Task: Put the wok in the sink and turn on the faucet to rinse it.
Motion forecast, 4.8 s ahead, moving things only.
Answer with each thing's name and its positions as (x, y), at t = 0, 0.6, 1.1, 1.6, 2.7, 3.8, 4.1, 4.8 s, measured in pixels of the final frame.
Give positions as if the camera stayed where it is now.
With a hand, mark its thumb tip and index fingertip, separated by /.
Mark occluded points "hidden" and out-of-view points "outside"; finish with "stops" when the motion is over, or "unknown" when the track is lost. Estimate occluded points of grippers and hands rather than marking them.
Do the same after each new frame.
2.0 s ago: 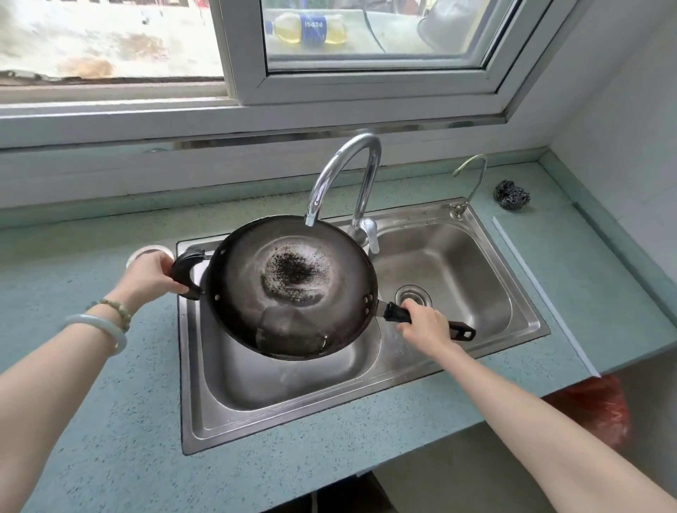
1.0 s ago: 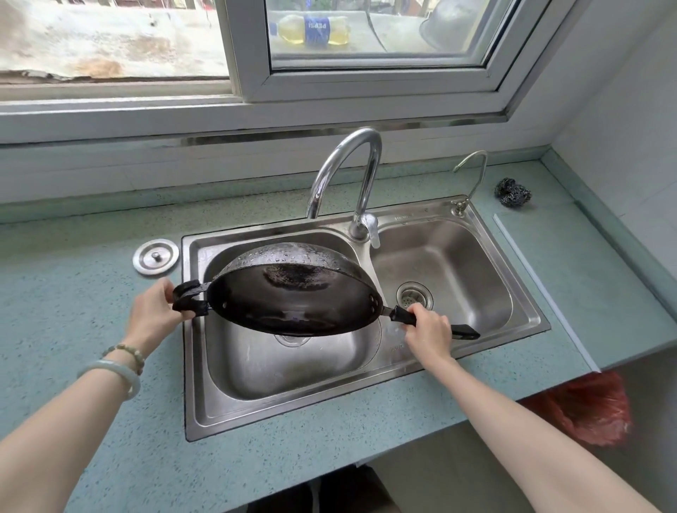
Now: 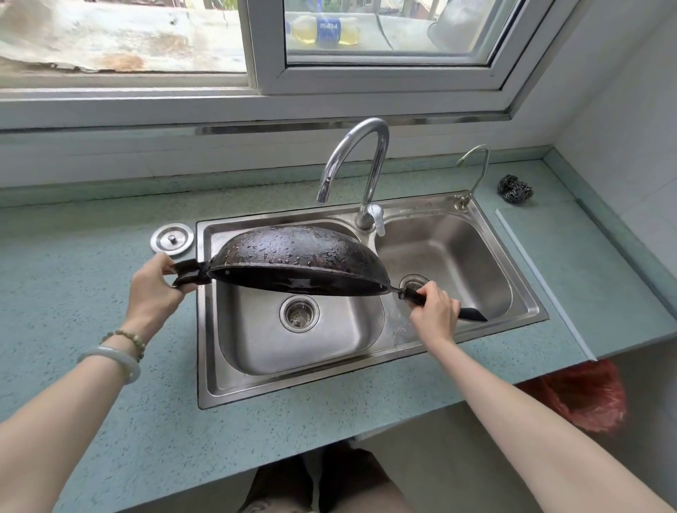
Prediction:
black wok with long handle: (299, 261) (295, 251) (287, 249) (289, 264) (287, 271) (264, 269) (258, 281) (256, 326)
left hand: (198, 287)/(180, 271) (180, 282)/(159, 267) (166, 285)/(140, 271) (172, 299)/(151, 284) (170, 309)/(145, 300) (148, 295)/(140, 277) (135, 286)/(138, 269) (112, 361)/(107, 353)
right hand: (418, 306)/(419, 297) (429, 293)/(427, 284) (421, 290)/(427, 283) (424, 304)/(425, 296) (422, 314)/(424, 307) (389, 277)/(385, 268) (379, 281)/(377, 273) (373, 280)/(371, 275)

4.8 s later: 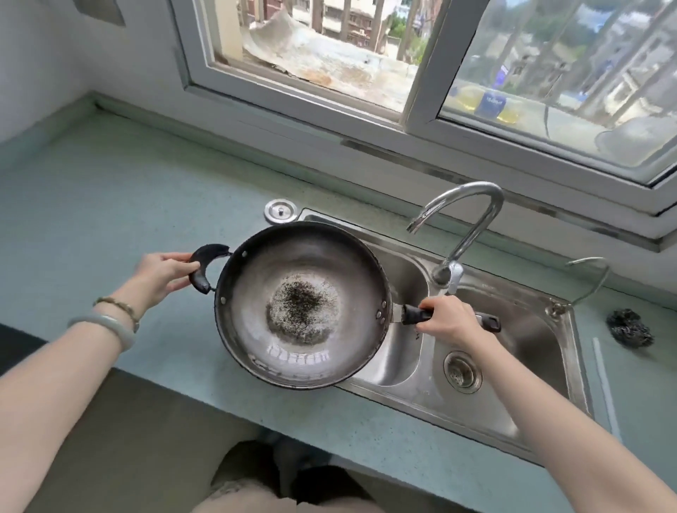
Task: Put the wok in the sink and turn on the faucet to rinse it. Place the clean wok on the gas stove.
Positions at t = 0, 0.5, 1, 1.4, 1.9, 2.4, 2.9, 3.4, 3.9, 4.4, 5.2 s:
black wok with long handle: (303, 305) (105, 451) outside hidden hidden hidden hidden hidden hidden hidden hidden
left hand: (197, 270)/(198, 263) outside unknown
right hand: (421, 324)/(421, 319) (297, 332)/(302, 323) outside outside outside unknown

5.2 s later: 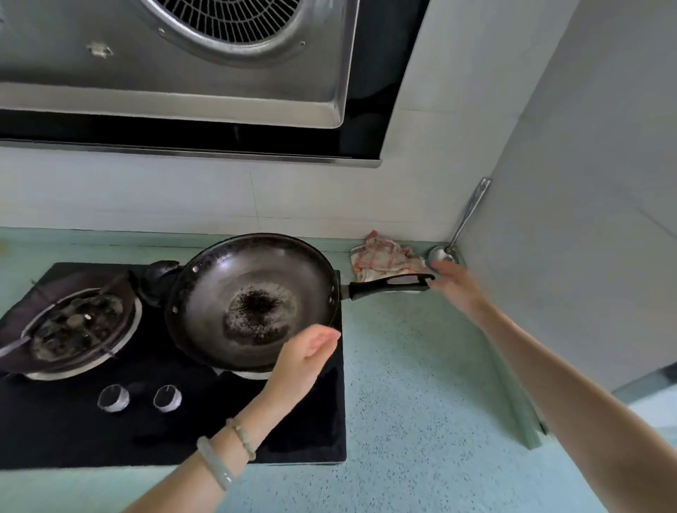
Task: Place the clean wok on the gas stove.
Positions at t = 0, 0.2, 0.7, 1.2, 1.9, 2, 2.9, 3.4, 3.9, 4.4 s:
black wok with long handle: (254, 304) (263, 306) (272, 306) (276, 307) (267, 341) (259, 350) (214, 378) (233, 338) (238, 328) (245, 321)
left hand: (336, 341)/(344, 336) (324, 350)/(328, 337) (375, 302)/(376, 296) (383, 313)/(382, 298) (367, 367)/(374, 364) (354, 372)/(363, 370) (243, 434)/(263, 418) (232, 441)/(253, 410) (235, 440)/(254, 410) (220, 425)/(245, 419)
right hand: (426, 287)/(428, 268) (415, 281)/(413, 275) (430, 291)/(419, 275) (432, 300)/(422, 284) (433, 392)/(432, 371) (421, 404)/(423, 393) outside/(267, 495) (225, 501)/(239, 483) (233, 498)/(239, 479) (255, 500)/(246, 482)

